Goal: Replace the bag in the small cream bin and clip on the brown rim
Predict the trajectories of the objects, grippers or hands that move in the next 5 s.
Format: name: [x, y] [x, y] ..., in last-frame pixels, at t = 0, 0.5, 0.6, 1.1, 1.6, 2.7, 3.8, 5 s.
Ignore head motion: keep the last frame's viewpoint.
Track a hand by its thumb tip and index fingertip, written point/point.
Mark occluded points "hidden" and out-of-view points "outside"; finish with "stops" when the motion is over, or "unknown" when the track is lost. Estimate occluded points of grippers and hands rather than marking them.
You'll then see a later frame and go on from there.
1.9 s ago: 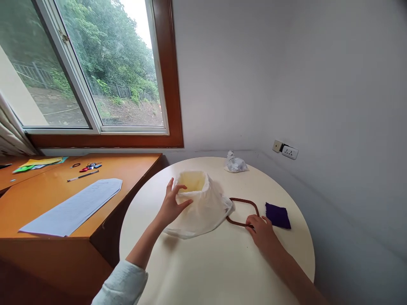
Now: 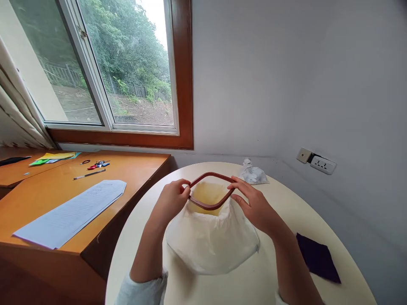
brown bin rim: [212, 191] [211, 193] [211, 193] [211, 197] [209, 197] [209, 198] [209, 195] [209, 180]
left hand: [190, 187]/[194, 186] [194, 196]/[194, 187] [194, 196]/[195, 188] [192, 201]/[197, 196] [189, 200]/[192, 190] [187, 200]/[193, 189] [187, 191]/[193, 181] [190, 177]/[187, 186]
right hand: [235, 194]/[227, 190] [234, 193]/[224, 183] [235, 194]/[224, 184] [235, 201]/[222, 193] [233, 202]/[220, 193] [233, 202]/[223, 186] [235, 197]/[224, 185] [231, 188]/[230, 172]

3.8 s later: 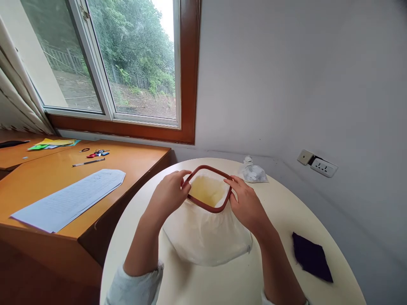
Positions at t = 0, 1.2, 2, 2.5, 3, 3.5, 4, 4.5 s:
brown bin rim: [209, 189] [210, 174] [212, 206] [211, 184] [208, 191] stops
left hand: [187, 183]/[193, 173] [192, 169]/[187, 178] [199, 176]/[200, 183] [192, 177]/[195, 176] [188, 185]/[192, 186] [189, 187]/[191, 186] [188, 188]/[190, 188] [189, 188]/[196, 179]
right hand: [235, 193]/[224, 180] [232, 182]/[232, 167] [233, 183]/[229, 173] [233, 181]/[237, 168] [228, 185]/[231, 175] unknown

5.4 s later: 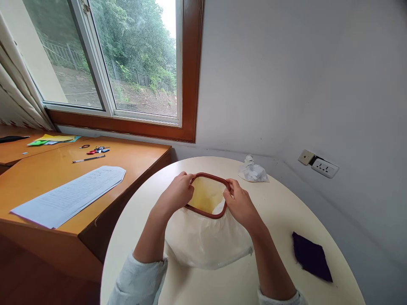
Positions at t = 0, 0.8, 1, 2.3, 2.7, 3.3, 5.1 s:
brown bin rim: [208, 196] [208, 197] [208, 197] [209, 197] [210, 196] [220, 202] hidden
small cream bin: [208, 213] [208, 213] [208, 213] [208, 213] [208, 213] [216, 221] hidden
dark purple cloth: [312, 257] [312, 257] [312, 257] [312, 257] [312, 257] [308, 251] [303, 253]
left hand: [190, 186]/[199, 181] [195, 191]/[198, 177] [196, 192]/[199, 178] [198, 194]/[197, 176] [200, 189]/[202, 177] [233, 198]/[218, 202] unknown
right hand: [227, 188]/[224, 182] [227, 189]/[220, 186] [227, 190]/[220, 185] [227, 190]/[223, 184] [236, 196]/[241, 185] [302, 249]/[304, 252] [301, 261]/[294, 250]

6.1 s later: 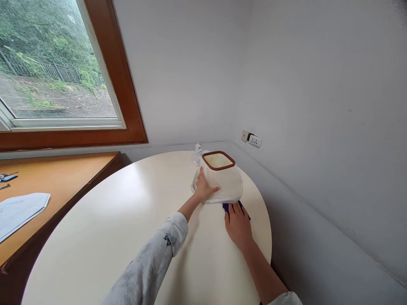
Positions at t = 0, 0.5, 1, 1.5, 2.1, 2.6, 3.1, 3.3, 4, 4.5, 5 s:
brown bin rim: [218, 160] [217, 162] [217, 162] [217, 162] [217, 162] [217, 162] [217, 162] [217, 162] [217, 162] [215, 162] [199, 168]
white plastic bin liner: [219, 180] [215, 184] [215, 184] [215, 184] [215, 184] [215, 184] [215, 184] [215, 184] [215, 184] [208, 184] [197, 191]
small cream bin: [218, 175] [217, 178] [217, 178] [217, 178] [217, 178] [217, 178] [217, 178] [217, 178] [217, 178] [213, 178] [199, 184]
left hand: [220, 188]/[201, 166] [167, 222]/[164, 198] [137, 262]/[144, 231] [138, 263]/[145, 233] unknown
right hand: [229, 213]/[230, 202] [227, 213]/[226, 211] [177, 241]/[176, 219] [177, 241]/[176, 221] unknown

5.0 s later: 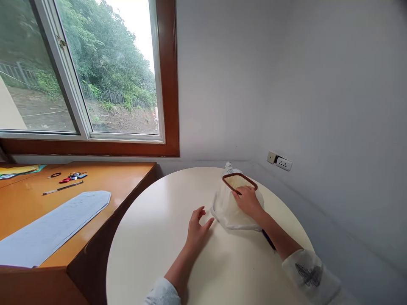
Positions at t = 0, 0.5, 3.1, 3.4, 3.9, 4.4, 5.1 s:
brown bin rim: [240, 184] [210, 195] [259, 202] [264, 206] stops
white plastic bin liner: [235, 205] [209, 221] [222, 221] [222, 222] [213, 225] [216, 222] [221, 199]
small cream bin: [238, 199] [209, 211] [216, 212] [217, 211] [216, 215] stops
left hand: [211, 218]/[206, 208] [214, 224]/[190, 202] [219, 225]/[197, 198] [219, 225]/[198, 198] [192, 205]/[186, 198] [196, 213]/[191, 219] [198, 190]/[193, 193]
right hand: [234, 192]/[236, 197] [208, 208]/[208, 215] [252, 210]/[251, 210] [248, 206]/[244, 203] [241, 217]/[239, 216] [241, 207]/[241, 212] [255, 181]/[253, 181]

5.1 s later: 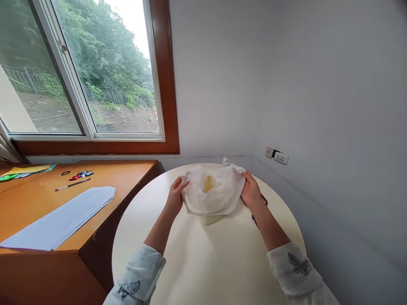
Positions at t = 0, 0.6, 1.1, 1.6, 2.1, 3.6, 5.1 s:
white plastic bin liner: [213, 191] [212, 179] [203, 186] [186, 180] hidden [188, 233] [202, 231]
small cream bin: [211, 205] [211, 205] [211, 205] [211, 205] [211, 200] [222, 185] [222, 185]
left hand: [189, 182]/[185, 184] [184, 164]/[181, 166] [186, 167]/[184, 163] [177, 163]/[177, 158] unknown
right hand: [243, 173]/[242, 174] [243, 157]/[241, 159] [219, 156]/[220, 161] [212, 169]/[206, 172] [221, 199]/[222, 197] [219, 219]/[218, 214] [255, 227]/[259, 233]

